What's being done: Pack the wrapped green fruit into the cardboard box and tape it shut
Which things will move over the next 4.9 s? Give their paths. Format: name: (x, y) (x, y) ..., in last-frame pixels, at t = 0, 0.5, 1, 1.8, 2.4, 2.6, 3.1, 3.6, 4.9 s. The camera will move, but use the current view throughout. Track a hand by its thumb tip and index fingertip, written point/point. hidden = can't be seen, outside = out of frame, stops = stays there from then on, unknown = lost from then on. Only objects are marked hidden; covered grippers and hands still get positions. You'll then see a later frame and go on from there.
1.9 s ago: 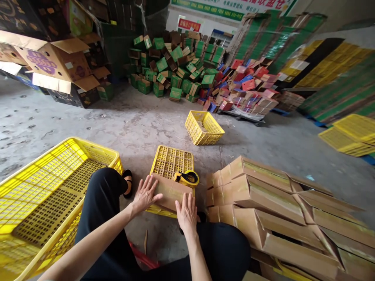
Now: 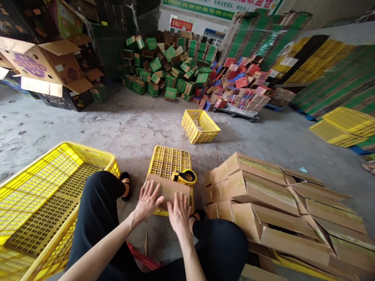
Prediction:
left hand: (161, 197)/(159, 184) (155, 192)/(151, 180) (155, 195)/(154, 182) (162, 202)/(156, 185) (161, 217)/(158, 196) (161, 220)/(159, 196) (161, 222)/(157, 199) (159, 218)/(155, 195) (182, 232)/(179, 203)
right hand: (170, 203)/(176, 193) (179, 202)/(185, 193) (176, 204)/(181, 193) (169, 204)/(173, 192) (165, 210)/(160, 197) (163, 198)/(158, 187) (142, 188)/(142, 177) (147, 186)/(150, 175) (174, 195)/(176, 185)

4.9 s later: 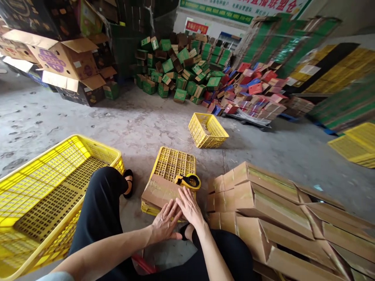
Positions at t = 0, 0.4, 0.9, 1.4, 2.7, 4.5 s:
small brown cardboard box: (166, 196) (167, 197) (167, 199) (170, 196) (169, 197) (184, 197)
left hand: (182, 239)/(182, 209) (190, 251)/(192, 219) (191, 257)/(194, 229) (159, 199)/(155, 183) (161, 208)/(161, 194) unknown
right hand: (177, 200)/(179, 189) (181, 202)/(181, 191) (185, 200)/(188, 190) (179, 210)/(188, 200) (174, 220)/(177, 206) (175, 201)/(189, 186)

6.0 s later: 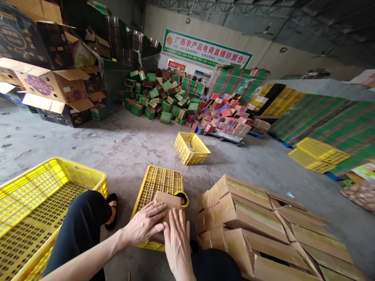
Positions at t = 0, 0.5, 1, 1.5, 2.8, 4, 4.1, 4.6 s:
small brown cardboard box: (165, 214) (166, 217) (165, 215) (167, 216) (166, 217) (165, 221) stops
left hand: (162, 227)/(167, 211) (168, 216)/(172, 204) (167, 221)/(169, 202) (172, 227)/(176, 210) (160, 240)/(165, 218) (157, 221)/(163, 205) (157, 223)/(162, 206) (159, 227)/(164, 207)
right hand: (166, 225)/(170, 209) (167, 212)/(169, 200) (161, 224)/(165, 207) (158, 232)/(161, 214) (163, 211)/(162, 202) (164, 231)/(167, 212) (169, 229)/(172, 212) (164, 231)/(168, 213)

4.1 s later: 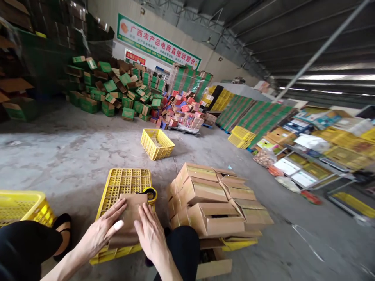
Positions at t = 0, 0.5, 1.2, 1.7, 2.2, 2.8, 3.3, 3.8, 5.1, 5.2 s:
small brown cardboard box: (130, 218) (129, 217) (130, 211) (131, 211) (131, 216) (130, 211) (132, 210) stops
left hand: (123, 222)/(127, 203) (125, 224)/(129, 204) (124, 235)/(126, 209) (132, 217)/(133, 201) (125, 219)/(129, 200) (132, 218)/(131, 199) (136, 224)/(134, 200) (136, 220)/(137, 200) (132, 228)/(130, 203) (133, 231)/(132, 204)
right hand: (135, 222)/(138, 206) (130, 226)/(134, 208) (135, 222)/(139, 206) (138, 214)/(140, 201) (122, 222)/(125, 203) (131, 218)/(132, 203) (141, 210)/(145, 198) (138, 212)/(137, 199) (130, 226)/(132, 207) (128, 227)/(129, 208)

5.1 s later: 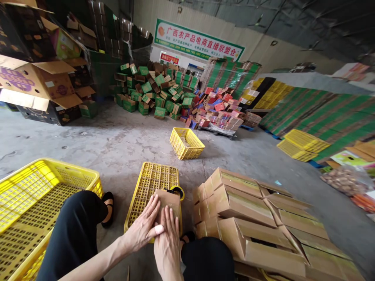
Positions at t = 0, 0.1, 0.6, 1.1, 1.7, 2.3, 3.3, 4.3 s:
small brown cardboard box: (166, 211) (164, 210) (164, 210) (165, 210) (165, 210) (161, 207) (161, 210) (150, 213)
left hand: (161, 228)/(161, 202) (162, 231)/(162, 203) (160, 238)/(162, 206) (158, 238)/(163, 210) (161, 239)/(164, 210) (163, 223)/(164, 200) (157, 215)/(155, 195) (135, 217)/(132, 204)
right hand: (159, 225)/(163, 207) (157, 225)/(160, 207) (164, 231)/(173, 214) (162, 232)/(166, 213) (160, 226)/(161, 208) (167, 214)/(166, 198) (167, 218)/(174, 207) (134, 225)/(138, 211)

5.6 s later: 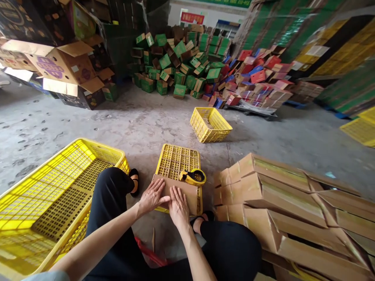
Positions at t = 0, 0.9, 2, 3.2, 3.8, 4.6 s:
left hand: (169, 198)/(167, 182) (168, 213)/(168, 195) (159, 211)/(157, 195) (167, 203)/(164, 188) (164, 205)/(162, 191) (175, 193)/(174, 184)
right hand: (173, 199)/(170, 188) (172, 212)/(174, 199) (161, 198)/(161, 187) (181, 218)/(185, 206) (183, 209)/(184, 198) (175, 195)/(178, 185)

